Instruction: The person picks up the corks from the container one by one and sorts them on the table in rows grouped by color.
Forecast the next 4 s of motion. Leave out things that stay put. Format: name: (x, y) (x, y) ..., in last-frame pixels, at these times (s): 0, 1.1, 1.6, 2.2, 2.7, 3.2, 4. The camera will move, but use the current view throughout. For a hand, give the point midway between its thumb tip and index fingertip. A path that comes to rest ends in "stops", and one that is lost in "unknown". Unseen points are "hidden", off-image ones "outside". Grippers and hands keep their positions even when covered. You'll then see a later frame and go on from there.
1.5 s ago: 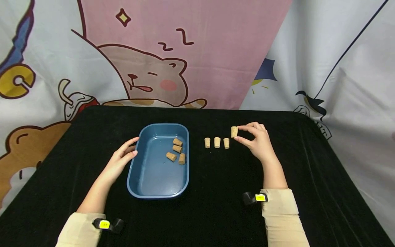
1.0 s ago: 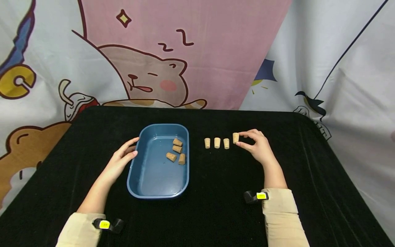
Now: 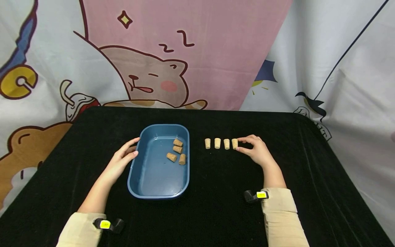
right hand: (242, 144) (227, 135) (203, 142) (183, 147) (176, 149) (175, 152) (171, 160)

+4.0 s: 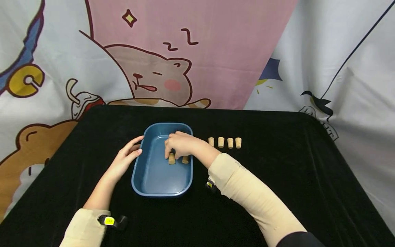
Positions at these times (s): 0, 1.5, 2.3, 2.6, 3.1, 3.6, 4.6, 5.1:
brown cork: (172, 158) (174, 132) (213, 139) (214, 146) (214, 153) (213, 157) stops
right hand: (174, 159) (180, 136) (218, 145) (219, 152) (217, 158) (216, 162) (212, 153) (199, 149)

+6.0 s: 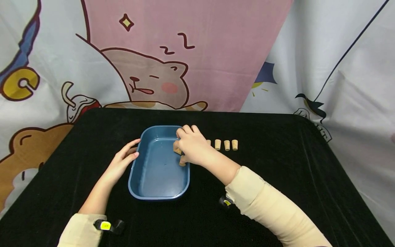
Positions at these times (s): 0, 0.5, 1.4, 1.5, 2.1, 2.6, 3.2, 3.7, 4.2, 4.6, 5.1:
brown cork: (182, 162) (181, 162) (178, 158) (177, 156) (175, 152) (181, 151) (198, 150) (214, 153) (220, 158) stops
right hand: (181, 157) (182, 154) (182, 155) (182, 155) (180, 154) (187, 153) (204, 153) (220, 155) (226, 160) stops

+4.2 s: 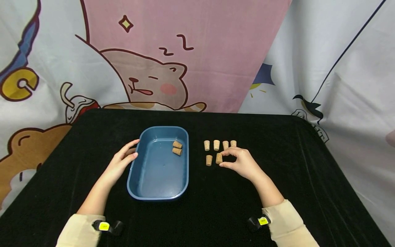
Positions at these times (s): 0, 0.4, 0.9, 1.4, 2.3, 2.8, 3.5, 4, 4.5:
right hand: (225, 160) (225, 162) (225, 162) (223, 163) (227, 159) (226, 163) (224, 166) (210, 156) (190, 151)

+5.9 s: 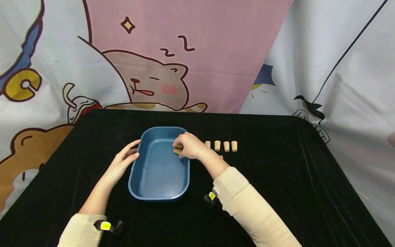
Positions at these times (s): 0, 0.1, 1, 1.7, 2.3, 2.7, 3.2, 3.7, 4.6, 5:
brown cork: (177, 152) (177, 152) (178, 152) (177, 148) (179, 144) (185, 146) (200, 150) (213, 152) (231, 155) (232, 159)
right hand: (180, 151) (180, 151) (181, 152) (179, 149) (182, 145) (186, 146) (201, 152) (218, 151) (236, 162) (237, 165)

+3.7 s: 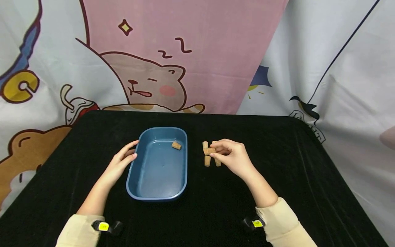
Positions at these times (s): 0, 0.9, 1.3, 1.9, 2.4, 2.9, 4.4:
brown cork: (210, 152) (227, 155) (229, 159) stops
right hand: (215, 151) (233, 162) (234, 165) (233, 167) (231, 159) (209, 144) (177, 145)

